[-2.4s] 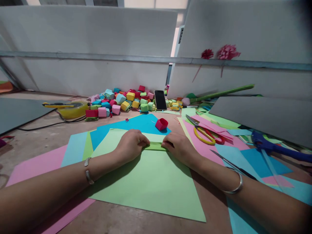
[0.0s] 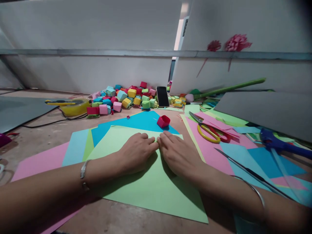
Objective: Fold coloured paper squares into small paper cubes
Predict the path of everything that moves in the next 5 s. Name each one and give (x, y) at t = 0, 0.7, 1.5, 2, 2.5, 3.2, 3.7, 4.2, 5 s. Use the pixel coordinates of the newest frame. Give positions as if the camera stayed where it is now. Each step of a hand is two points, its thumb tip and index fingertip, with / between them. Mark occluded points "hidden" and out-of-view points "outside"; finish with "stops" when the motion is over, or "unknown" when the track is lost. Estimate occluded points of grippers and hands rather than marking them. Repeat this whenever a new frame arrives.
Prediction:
lime green folded paper: hidden (159, 144) (155, 143) (159, 149) (162, 158) (159, 154) (153, 150) (154, 147) (151, 146)
left hand: (148, 152)/(152, 151) (143, 149)/(149, 146) (141, 145)/(153, 133) (153, 144)/(155, 145) (147, 147)/(154, 151) (141, 156)/(147, 158) (147, 160)/(146, 165) (145, 151)/(145, 157) (143, 144)/(146, 148)
right hand: (165, 148)/(160, 143) (174, 156)/(172, 155) (166, 142)/(161, 137) (170, 138)/(167, 144) (168, 145)/(162, 150) (170, 150)/(159, 148) (165, 155)/(166, 159) (161, 154)/(162, 159) (161, 147)/(163, 148)

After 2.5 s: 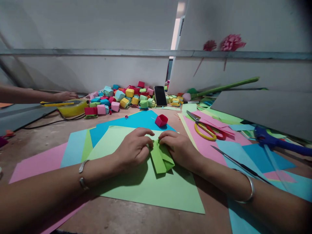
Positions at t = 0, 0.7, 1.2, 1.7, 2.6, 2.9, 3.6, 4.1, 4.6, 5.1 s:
lime green folded paper: (161, 157) (157, 153) (152, 149) (153, 146) (150, 145) (150, 145) (151, 148) (150, 145) (151, 140) (148, 138)
left hand: (146, 146)/(153, 150) (140, 155)/(146, 156) (146, 159)/(145, 163) (144, 150)/(144, 156) (142, 143)/(145, 147) (141, 144)/(143, 137) (144, 148)/(149, 141) (145, 142)/(144, 143) (143, 140)/(147, 138) (144, 139)/(144, 125)
right hand: (166, 144)/(161, 148) (168, 148)/(158, 146) (164, 153)/(164, 157) (160, 152)/(161, 157) (160, 145)/(161, 147) (160, 147)/(161, 144) (160, 148)/(156, 148) (155, 144)/(149, 141) (161, 142)/(158, 141) (160, 140)/(154, 130)

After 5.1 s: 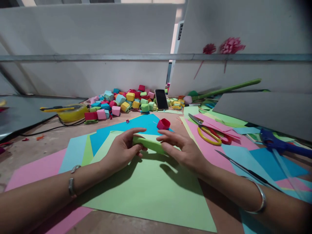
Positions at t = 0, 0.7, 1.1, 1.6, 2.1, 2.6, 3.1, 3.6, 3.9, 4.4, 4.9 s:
lime green folded paper: (151, 144) (157, 137) (147, 149) (155, 155) (159, 151) (160, 153) (157, 154) (158, 163) (157, 163) (158, 162) (160, 162)
left hand: (146, 146)/(146, 131) (152, 142)/(151, 130) (152, 149)/(162, 139) (153, 160)/(163, 147) (156, 157)/(164, 154) (153, 151)/(154, 156) (151, 150)/(152, 154) (152, 155)/(153, 160) (149, 156)/(153, 158) (153, 157)/(156, 165) (152, 159)/(155, 165)
right hand: (164, 146)/(156, 136) (165, 144)/(163, 146) (164, 148)/(161, 144) (166, 156)/(164, 159) (169, 149)/(170, 153) (172, 144)/(176, 152) (165, 148)/(163, 153) (161, 156)/(161, 160) (164, 156)/(162, 159) (165, 156)/(165, 162) (187, 180)/(186, 186)

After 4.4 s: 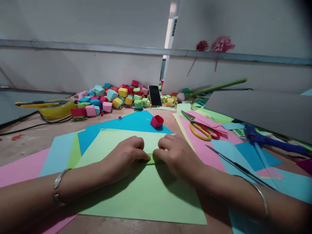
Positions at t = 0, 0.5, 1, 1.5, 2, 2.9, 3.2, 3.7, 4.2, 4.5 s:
lime green folded paper: (151, 159) (153, 158) (151, 156) (148, 160) (146, 158) (151, 151) (149, 145) (149, 147) (148, 141) (149, 146)
left hand: (146, 153)/(149, 161) (145, 155)/(148, 161) (146, 177)/(150, 162) (146, 191)/(127, 189) (139, 161)/(129, 161) (143, 146)/(145, 150) (141, 141)/(143, 138) (148, 146)/(145, 139) (138, 128)/(144, 134) (137, 130)/(141, 126)
right hand: (159, 152)/(158, 158) (179, 175)/(178, 180) (168, 171)/(164, 169) (165, 168)/(162, 172) (166, 168)/(162, 169) (162, 144)/(162, 152) (160, 143)/(158, 148) (158, 144)/(156, 149) (157, 141)/(154, 149) (158, 141)/(153, 141)

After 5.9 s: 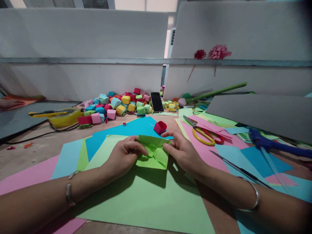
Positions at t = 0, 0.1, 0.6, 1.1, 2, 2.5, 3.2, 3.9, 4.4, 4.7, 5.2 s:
lime green folded paper: (153, 153) (153, 154) (149, 157) (149, 152) (146, 156) (148, 152) (145, 152) (150, 150) (145, 176) (141, 176) (153, 156)
left hand: (143, 151)/(147, 156) (144, 152)/(150, 149) (145, 155)/(152, 144) (135, 149)/(144, 141) (125, 153)/(127, 159) (140, 159)/(136, 164) (137, 155)/(132, 154) (138, 157)/(140, 150) (133, 150)/(140, 159) (132, 153)/(143, 165) (145, 164)/(143, 170)
right hand: (164, 144)/(161, 138) (165, 145)/(160, 134) (156, 155)/(156, 158) (166, 149)/(166, 155) (171, 154)/(167, 159) (159, 163)/(164, 161) (155, 156)/(153, 147) (168, 154)/(159, 156) (161, 153)/(152, 153) (159, 160)/(158, 164) (158, 160)/(156, 161)

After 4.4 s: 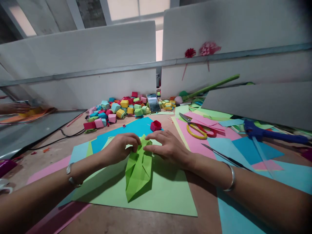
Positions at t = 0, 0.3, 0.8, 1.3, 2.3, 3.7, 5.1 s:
lime green folded paper: (139, 168) (136, 167) (147, 152) (147, 152) (147, 150) (146, 148) (144, 145)
left hand: (130, 147)/(135, 154) (128, 149)/(138, 159) (140, 158)/(140, 164) (141, 156)/(143, 151) (139, 156)/(141, 160) (135, 151)/(138, 155) (136, 148)/(140, 151)
right hand: (152, 148)/(146, 148) (151, 154)/(151, 158) (151, 154)/(150, 156) (150, 158)/(151, 150) (159, 153)/(153, 152) (158, 160)/(160, 161) (157, 148)/(157, 155)

